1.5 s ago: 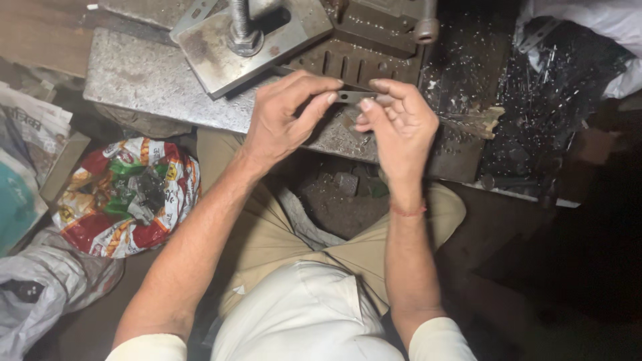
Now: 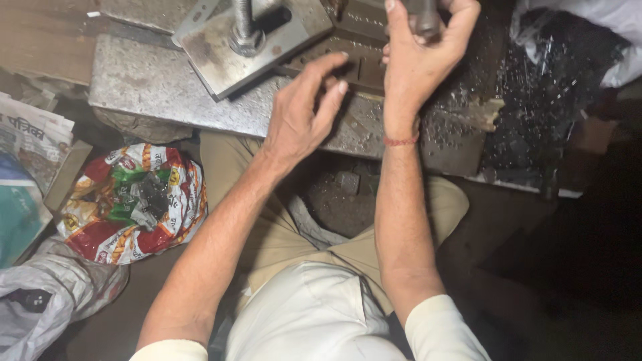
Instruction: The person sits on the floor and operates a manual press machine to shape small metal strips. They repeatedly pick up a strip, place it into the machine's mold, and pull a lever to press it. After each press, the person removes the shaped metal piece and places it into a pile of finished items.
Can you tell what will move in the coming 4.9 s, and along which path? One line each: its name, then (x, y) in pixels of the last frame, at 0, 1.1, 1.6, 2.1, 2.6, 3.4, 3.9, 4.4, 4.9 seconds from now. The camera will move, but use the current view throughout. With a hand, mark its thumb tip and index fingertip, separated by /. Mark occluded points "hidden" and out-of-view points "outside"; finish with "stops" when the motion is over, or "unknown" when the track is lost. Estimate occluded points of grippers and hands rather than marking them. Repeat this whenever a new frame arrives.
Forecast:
small metal strip with holes: hidden hidden (350, 160) (360, 149) outside (352, 80) outside outside outside
left hand: (343, 85)/(339, 55) (215, 172)/(208, 157) (219, 186)/(207, 165) (346, 154)/(346, 128) (320, 73)/(313, 48) (339, 83)/(331, 44) (331, 79)/(323, 42) (327, 76)/(321, 45) (329, 79)/(324, 48)
right hand: (394, 2)/(434, 0) (465, 86)/(470, 89) (350, 179)/(353, 168) (369, 164)/(374, 148) (427, 5)/outside (377, 85)/(389, 65) outside outside outside

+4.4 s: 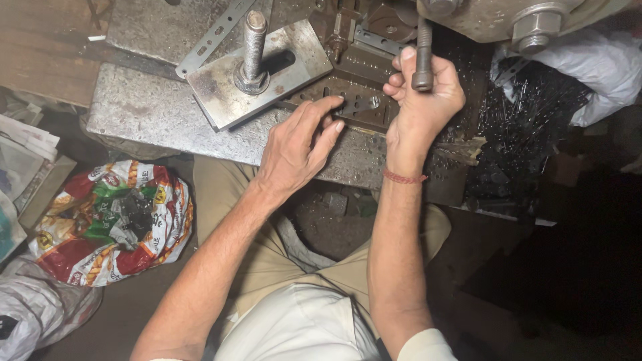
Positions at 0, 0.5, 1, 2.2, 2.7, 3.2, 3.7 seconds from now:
small metal strip with holes: (381, 42) (376, 41) (377, 41) hidden (132, 216) hidden hidden
small metal strip with holes: hidden hidden hidden (423, 120) (420, 125) (374, 195) (338, 186)
left hand: (340, 127)/(337, 100) (341, 129)/(339, 103) (343, 129)/(340, 103) (225, 199)/(224, 192) (125, 224)/(116, 217) (211, 218)/(199, 196) (327, 184)/(330, 171)
right hand: (410, 51)/(415, 56) (396, 48)/(407, 54) (389, 46)/(413, 51) (411, 128)/(423, 123) (408, 142)/(420, 130) (377, 193)/(380, 191) (342, 202)/(345, 187)

